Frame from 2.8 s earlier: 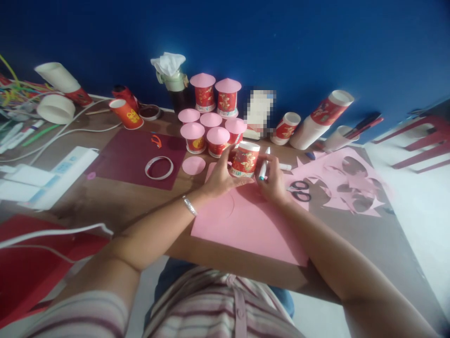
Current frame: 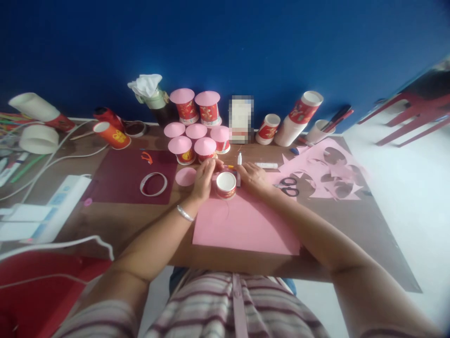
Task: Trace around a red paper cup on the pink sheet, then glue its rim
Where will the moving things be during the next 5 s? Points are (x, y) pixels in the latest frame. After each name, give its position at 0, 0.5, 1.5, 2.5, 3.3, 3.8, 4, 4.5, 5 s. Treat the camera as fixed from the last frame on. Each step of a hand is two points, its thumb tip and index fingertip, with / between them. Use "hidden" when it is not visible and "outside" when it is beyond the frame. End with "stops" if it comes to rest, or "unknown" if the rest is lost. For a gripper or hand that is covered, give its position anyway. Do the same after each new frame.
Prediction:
white marker pen: (239, 169) (239, 164) (247, 165) (241, 174) (246, 168) stops
left hand: (216, 160)/(221, 165) (231, 170)/(228, 165) (231, 169)/(227, 167) (227, 165)/(226, 170) (232, 170)/(230, 175) (195, 191)/(195, 192) (190, 190)/(182, 176) (193, 184)/(192, 182) (198, 188)/(198, 188)
right hand: (238, 176)/(234, 171) (234, 170)/(228, 165) (244, 159)/(250, 166) (253, 176)/(255, 176) (246, 168)/(243, 162) (259, 149)/(248, 137) (254, 147)/(247, 139) (257, 146)/(248, 139) (249, 140)/(240, 130)

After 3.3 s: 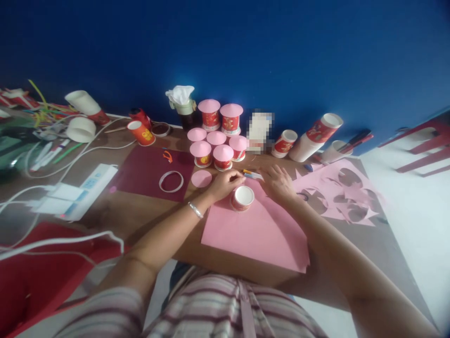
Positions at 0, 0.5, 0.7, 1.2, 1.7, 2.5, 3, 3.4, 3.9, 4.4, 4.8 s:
white glue tube: (284, 178) (284, 178) (284, 178) (284, 178) (284, 178) (284, 178) (277, 176) (288, 184) (289, 210) (260, 178) (249, 180)
left hand: (246, 177)/(243, 182) (210, 193)/(210, 194) (204, 191)/(199, 177) (208, 186)/(208, 184) (213, 190)/(213, 191) (210, 188)/(211, 189) (209, 188)/(211, 187) (227, 211)/(226, 195) (229, 209)/(230, 198) (226, 187)/(233, 178) (245, 180)/(242, 172)
right hand: (259, 177)/(256, 172) (273, 161)/(264, 149) (269, 159)/(263, 150) (272, 158)/(264, 150) (265, 152)/(257, 141) (294, 150)/(291, 153) (282, 174)/(279, 172) (289, 188)/(283, 181) (292, 208)/(281, 203) (265, 175)/(261, 171) (256, 176)/(254, 172)

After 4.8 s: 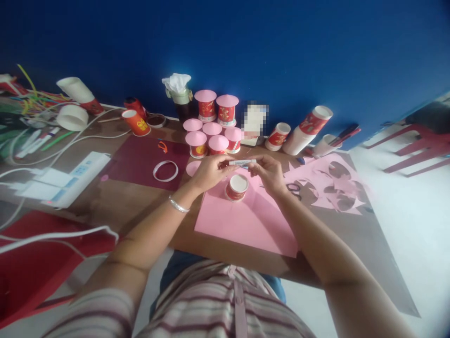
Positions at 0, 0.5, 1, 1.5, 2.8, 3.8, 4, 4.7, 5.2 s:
white glue tube: (242, 163) (244, 164) (246, 166) (246, 166) (244, 167) (272, 162) (270, 168) (262, 169) (263, 168)
left hand: (239, 167)/(237, 161) (243, 167)/(241, 164) (245, 169)/(244, 165) (245, 170)/(243, 165) (244, 172)/(243, 165) (243, 198)/(244, 174) (248, 197)/(246, 178) stops
right hand: (249, 162)/(248, 160) (257, 159)/(252, 172) (260, 161)/(257, 177) (259, 164)/(255, 179) (258, 166)/(252, 175) (273, 161)/(272, 160) (261, 170)/(262, 168) (253, 171)/(257, 173) (252, 170)/(260, 174)

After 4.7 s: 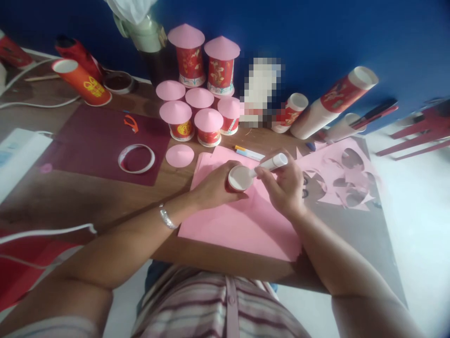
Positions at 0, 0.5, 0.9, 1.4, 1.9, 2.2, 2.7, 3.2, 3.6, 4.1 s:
white glue tube: (271, 164) (272, 162) (272, 170) (276, 164) (270, 162) (278, 158) (263, 156) (259, 155) (254, 152) (251, 154)
right hand: (256, 165)/(261, 168) (255, 164)/(265, 168) (255, 170)/(264, 173) (259, 163)/(268, 168) (251, 165)/(263, 169) (254, 162)/(267, 167) (246, 160)/(262, 165) (241, 160)/(259, 164) (237, 157)/(254, 161) (234, 161)/(250, 163)

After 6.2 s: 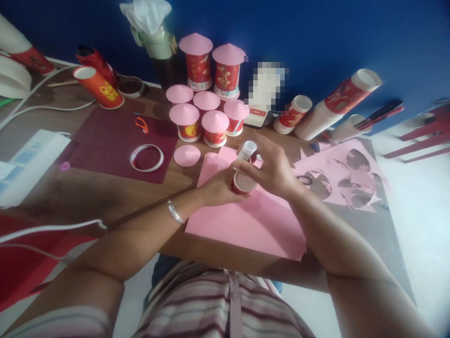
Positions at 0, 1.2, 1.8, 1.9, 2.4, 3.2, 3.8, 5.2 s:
red paper cup: (244, 183) (245, 181) (243, 184) (243, 184) (244, 175) (240, 175) stops
white glue tube: (246, 153) (262, 148) (240, 160) (240, 160) (287, 156) (273, 158) (285, 170) (279, 167)
left hand: (250, 194)/(253, 173) (250, 196)/(246, 173) (250, 194)/(254, 183) (250, 195)/(253, 183) (253, 195)/(246, 160) (246, 190)/(249, 159) (247, 191)/(241, 170) (245, 188)/(241, 170)
right hand: (230, 162)/(243, 161) (244, 154)/(254, 157) (230, 166)/(244, 169) (228, 166)/(242, 170) (278, 155)/(278, 156) (270, 154)/(271, 159) (265, 162)/(276, 168) (256, 161)/(267, 168)

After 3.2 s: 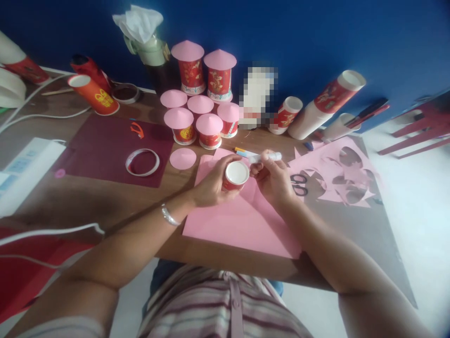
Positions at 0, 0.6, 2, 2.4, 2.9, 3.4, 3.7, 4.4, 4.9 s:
white glue tube: (266, 158) (278, 169) (272, 166) (271, 165) (268, 157) (267, 157) (270, 155) (262, 154) (251, 149)
left hand: (242, 190)/(244, 160) (243, 191)/(237, 171) (242, 189)/(237, 170) (241, 189)/(238, 171) (242, 190)/(237, 169) (242, 189)/(237, 169) (243, 190)/(238, 170) (242, 191)/(239, 171) (243, 191)/(242, 167)
right hand: (263, 154)/(265, 159) (259, 162)/(270, 167) (250, 161)/(261, 167) (249, 161)/(260, 167) (243, 155)/(259, 161) (242, 155)/(257, 162) (244, 152)/(259, 159) (241, 154)/(254, 160) (230, 158)/(243, 159)

